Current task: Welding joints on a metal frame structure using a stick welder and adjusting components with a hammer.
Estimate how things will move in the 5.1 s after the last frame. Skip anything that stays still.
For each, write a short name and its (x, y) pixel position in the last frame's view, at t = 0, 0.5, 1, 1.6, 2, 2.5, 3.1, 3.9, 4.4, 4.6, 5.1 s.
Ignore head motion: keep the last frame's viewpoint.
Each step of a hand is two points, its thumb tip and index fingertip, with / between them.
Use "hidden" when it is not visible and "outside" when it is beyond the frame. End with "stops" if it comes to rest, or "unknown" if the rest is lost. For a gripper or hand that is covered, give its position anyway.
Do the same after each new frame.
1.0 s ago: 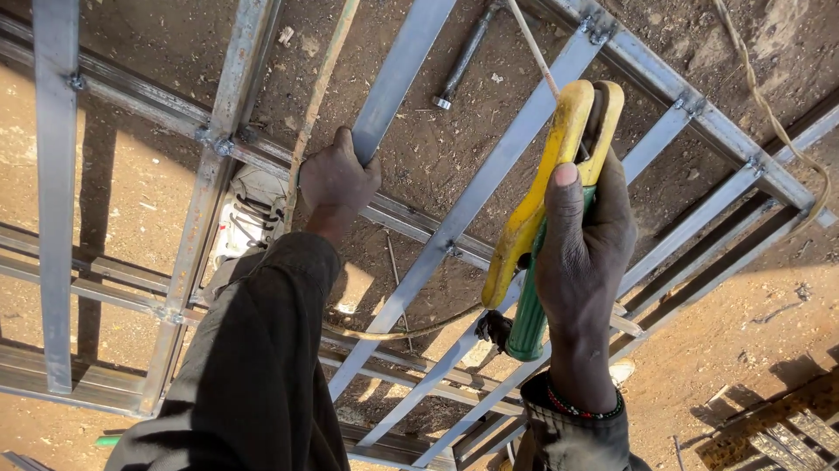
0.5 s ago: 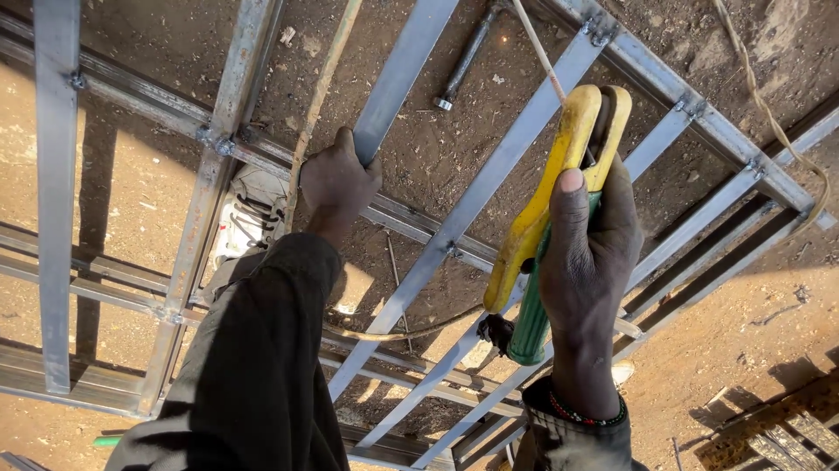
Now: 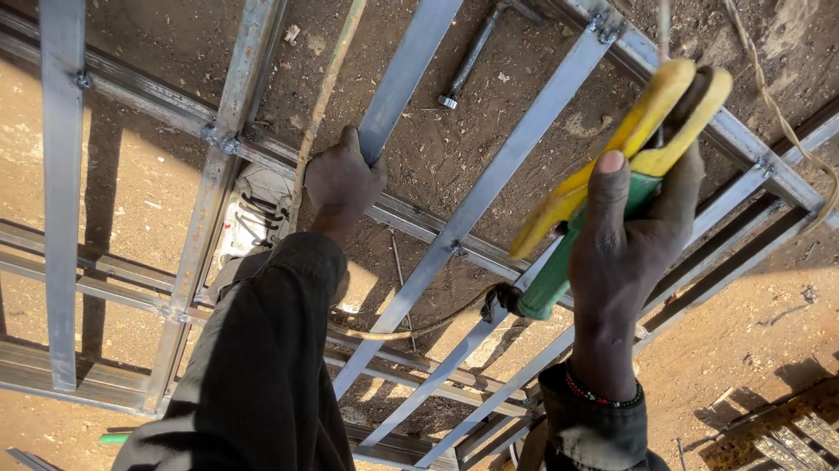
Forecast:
yellow and green welding electrode holder: (610, 190) (564, 128) (439, 212) (439, 212) (439, 212) (439, 212) (439, 212) (453, 402) (433, 406) (432, 402) (416, 403)
T-shaped metal hammer: (475, 51) (475, 51) (430, 152) (388, 246) (390, 245) (388, 247) (384, 263) stops
left hand: (383, 157)/(355, 140) (389, 157)/(361, 139) (318, 234)/(284, 213) (309, 238)/(314, 269) (309, 244)/(312, 278) (312, 240)/(315, 271) (318, 242)/(321, 266) (322, 249)/(314, 243) (324, 243)/(318, 262) (324, 245)/(319, 267) (324, 248)/(318, 271)
right hand: (605, 152)/(648, 117) (563, 85)/(608, 60) (460, 113)/(467, 106) (378, 269)/(383, 254) (370, 270)/(378, 255) (370, 271)/(377, 256) (569, 166)/(605, 166) (477, 404)/(514, 337) (442, 382)/(462, 358) (438, 383)/(468, 347) (417, 397)/(451, 356)

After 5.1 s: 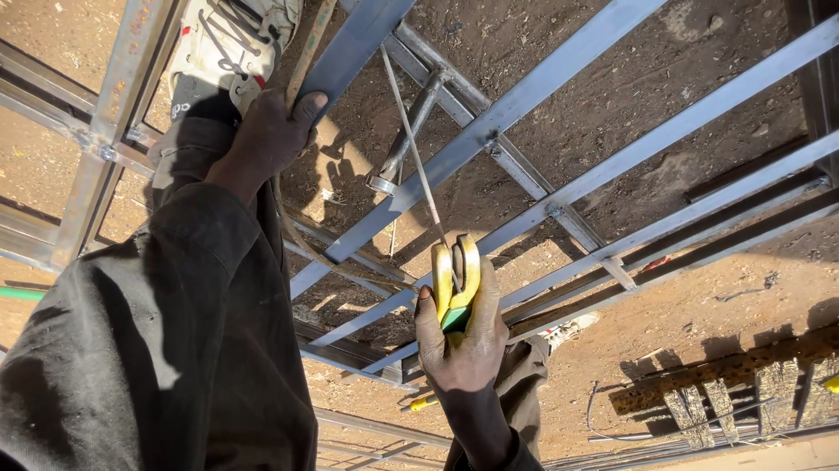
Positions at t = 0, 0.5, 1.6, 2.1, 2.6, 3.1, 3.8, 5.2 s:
yellow and green welding electrode holder: (454, 298) (477, 281) (479, 294) (480, 292) (527, 302) outside (786, 30) (781, 20)
left hand: (325, 96)/(309, 129) (327, 98)/(306, 136) (329, 98)/(298, 123) (324, 95)/(310, 136) (324, 98)/(317, 75) (374, 22)/outside outside outside
right hand: (430, 296)/(484, 257) (453, 275)/(507, 228) (455, 288)/(509, 238) (457, 282)/(505, 241) (506, 286)/(557, 254) outside outside outside

